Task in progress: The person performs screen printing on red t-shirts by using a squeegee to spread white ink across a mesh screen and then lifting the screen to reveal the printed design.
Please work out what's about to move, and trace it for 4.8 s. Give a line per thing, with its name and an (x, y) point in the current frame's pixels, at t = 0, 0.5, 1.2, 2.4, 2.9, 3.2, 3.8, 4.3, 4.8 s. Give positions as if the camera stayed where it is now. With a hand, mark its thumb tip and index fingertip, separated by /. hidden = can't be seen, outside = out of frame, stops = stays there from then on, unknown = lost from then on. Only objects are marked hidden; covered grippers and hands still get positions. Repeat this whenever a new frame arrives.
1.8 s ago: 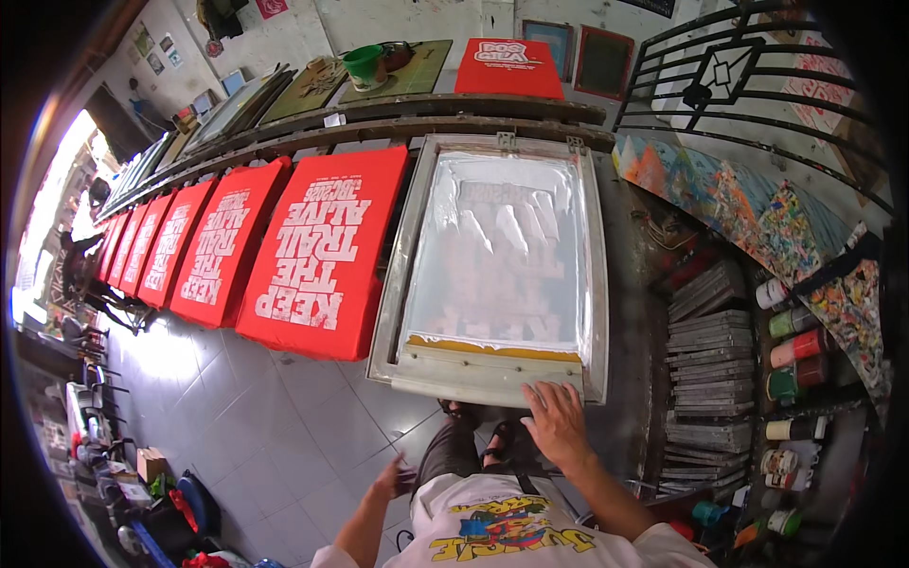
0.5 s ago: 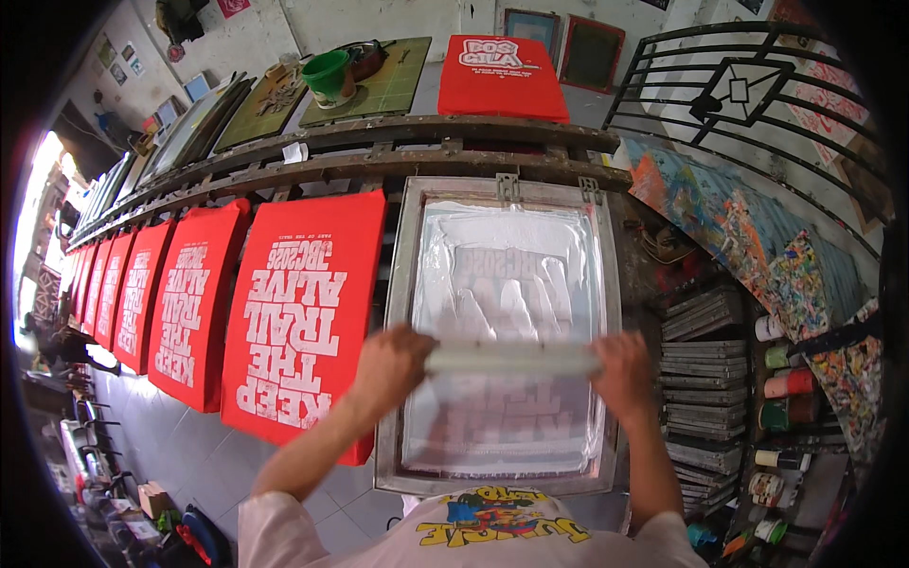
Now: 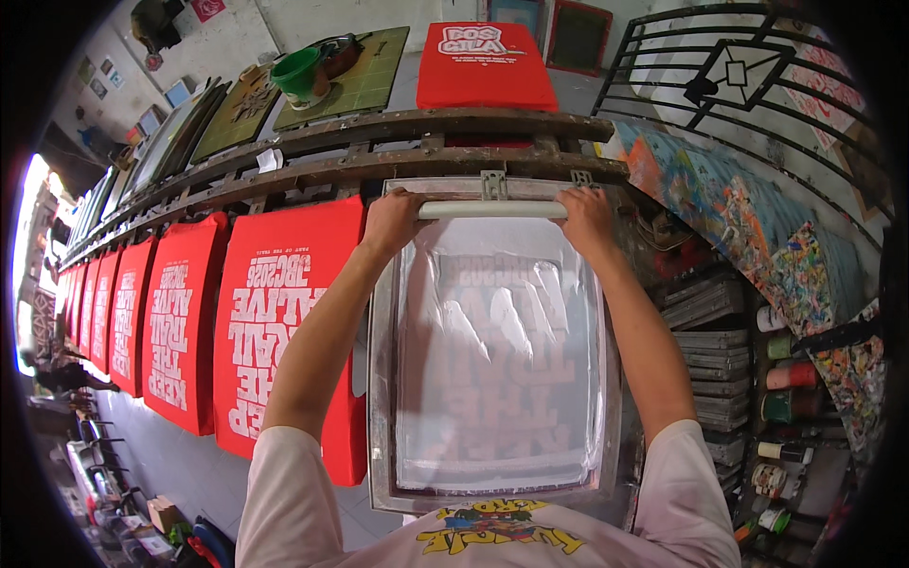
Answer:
squeegee with yellow blade: (493, 210) (487, 207) (495, 495) (497, 471) (496, 472) (500, 350) (496, 384) (493, 503) (495, 331)
left hand: (431, 221)/(429, 203) (432, 216)/(422, 201) (429, 508)/(437, 494) (412, 471)/(417, 457) (428, 486)/(433, 472) (428, 361)/(435, 346) (412, 392)/(409, 368) (423, 519)/(430, 502) (424, 350)/(432, 326)
right hand: (559, 216)/(558, 199) (549, 217)/(553, 197) (576, 494)/(573, 492) (593, 466)/(584, 459) (572, 475)/(567, 468) (582, 357)/(573, 342) (587, 386)/(588, 376) (572, 505)/(567, 498) (583, 340)/(569, 323)

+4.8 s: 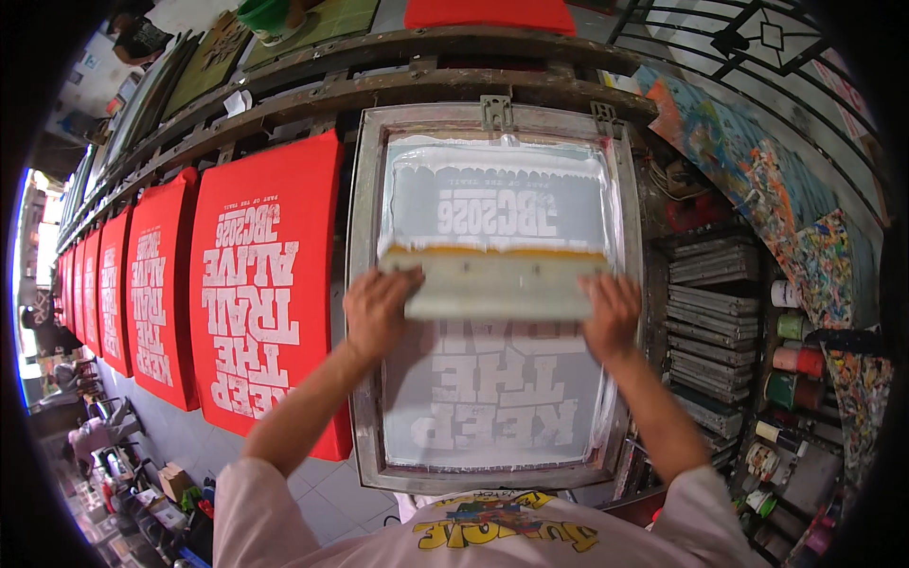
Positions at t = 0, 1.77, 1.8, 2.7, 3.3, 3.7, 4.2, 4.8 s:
squeegee with yellow blade: (496, 284) (489, 442) (490, 441) (478, 479) (413, 515) (406, 509) (326, 471) (264, 435)
framed mesh printing screen: (494, 295) (494, 279) (495, 275) (476, 304) (330, 372) (323, 366) (293, 316) (280, 293)
left hand: (412, 305)/(420, 278) (350, 430)/(367, 450) (351, 429)/(365, 450) (329, 435)/(346, 452) (279, 510)/(306, 520) (277, 520)/(306, 520) (216, 441)/(238, 449) (187, 373)/(201, 393)
right hand: (598, 298)/(583, 278) (614, 410)/(616, 405) (613, 410)/(616, 405) (629, 401)/(616, 406) (507, 415)/(515, 397) (482, 394)/(497, 380) (430, 398)/(446, 390) (368, 404)/(387, 396)

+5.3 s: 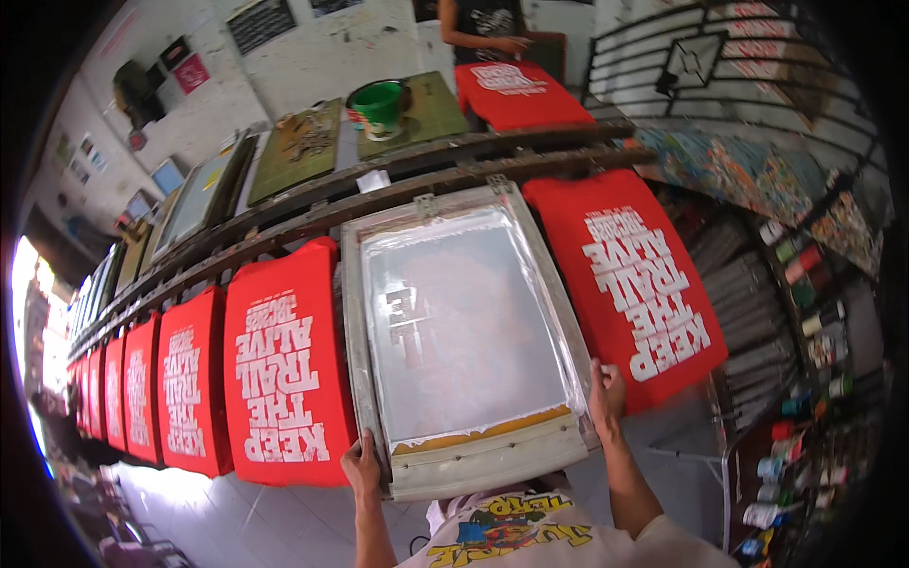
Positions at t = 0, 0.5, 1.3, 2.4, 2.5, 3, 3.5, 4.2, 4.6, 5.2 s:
squeegee with yellow blade: (487, 453) (486, 455) (485, 451) (436, 234) (433, 219) (424, 254) (449, 367) (441, 218) (460, 247) (462, 361)
left hand: (365, 429)/(370, 456) (366, 426)/(373, 443) (377, 448)/(377, 445) (388, 251)/(382, 240) (387, 237)/(380, 226) (393, 298)/(377, 288) (494, 440)/(461, 441) (404, 244)/(393, 229) (417, 248)/(413, 233) (435, 306)/(448, 299)
right hand: (592, 365)/(595, 370) (576, 367)/(584, 361) (553, 462)/(546, 444) (497, 224)/(495, 215) (489, 210)/(484, 201) (472, 213)/(466, 213) (440, 302)/(440, 309) (494, 200)/(483, 193) (508, 268)/(518, 257) (479, 430)/(498, 422)

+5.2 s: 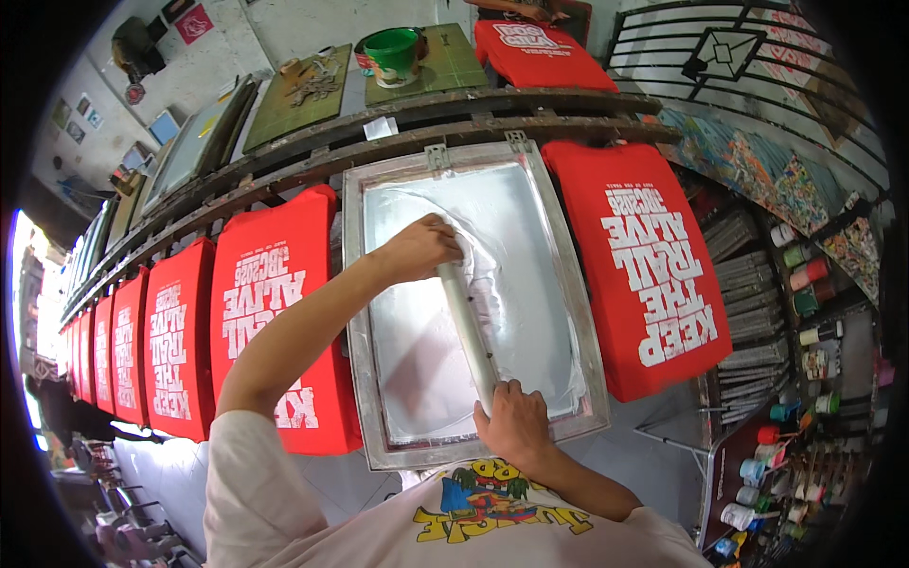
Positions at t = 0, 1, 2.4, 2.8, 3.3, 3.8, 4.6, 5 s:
squeegee with yellow blade: (467, 329) (455, 241) (447, 198) (441, 178) (491, 433) (492, 445) (443, 171) (486, 427)
left hand: (441, 267)/(456, 260) (408, 259)/(387, 246) (398, 217)/(386, 201) (400, 194)/(384, 182) (431, 461)/(428, 440) (428, 470)/(427, 453) (394, 194)/(376, 176) (413, 453)/(416, 430)
right hand: (481, 405)/(501, 398) (521, 237)/(523, 224) (515, 186)/(510, 176) (503, 172)/(498, 161) (569, 420)/(566, 416) (570, 431)/(564, 427) (502, 166)/(506, 152) (578, 415)/(568, 406)

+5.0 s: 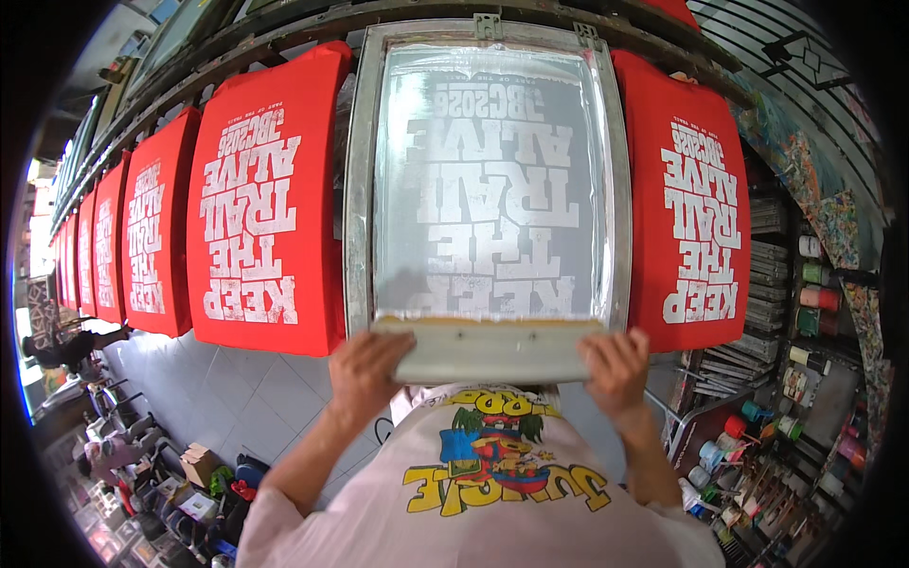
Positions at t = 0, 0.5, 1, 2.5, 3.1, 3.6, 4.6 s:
squeegee with yellow blade: (491, 349) (488, 350) (491, 72) (490, 344) (488, 347) (551, 386) (683, 392)
framed mesh printing screen: (489, 192) (489, 192) (489, 192) (487, 180) (491, 185) (597, 208) (710, 263)
left hand: (403, 365)/(410, 340) (417, 375)/(416, 352) (422, 82)/(414, 61) (350, 325)/(355, 351) (344, 294)/(354, 314) (434, 325)/(433, 326) (638, 349)/(620, 349)
right hand: (592, 357)/(586, 346) (573, 357)/(568, 350) (573, 87)/(571, 71) (620, 314)/(614, 319) (641, 285)/(627, 295) (699, 365)/(685, 358) (760, 371)/(744, 373)

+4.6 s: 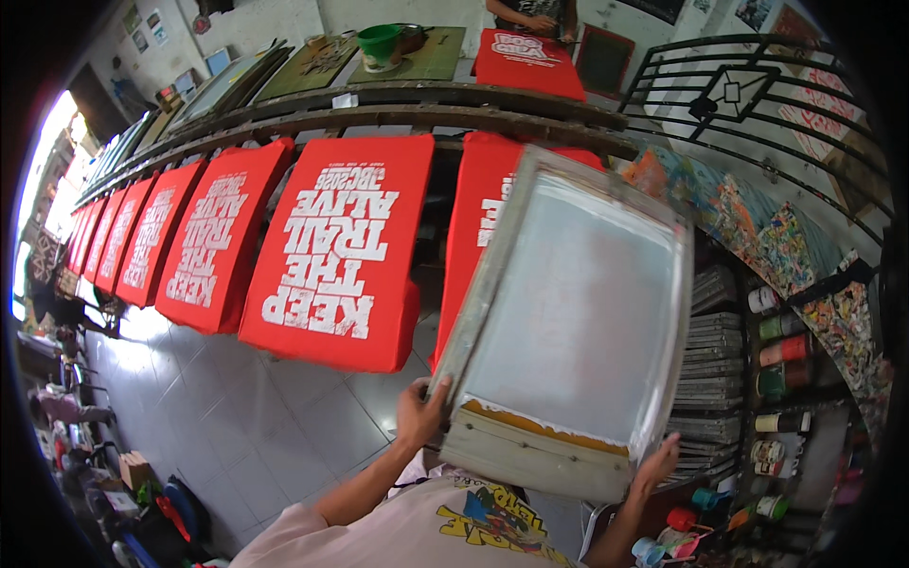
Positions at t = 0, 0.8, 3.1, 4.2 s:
squeegee with yellow blade: (540, 452) (530, 387) (539, 268) (537, 223)
framed mesh printing screen: (575, 312) (529, 267) (527, 274) (527, 274)
left hand: (445, 380)/(440, 386) (421, 332)/(413, 356) (480, 267)/(480, 248) (479, 227)/(490, 207)
right hand: (675, 432)/(660, 442) (648, 339)/(641, 354) (607, 280)/(607, 274) (599, 240)/(594, 228)

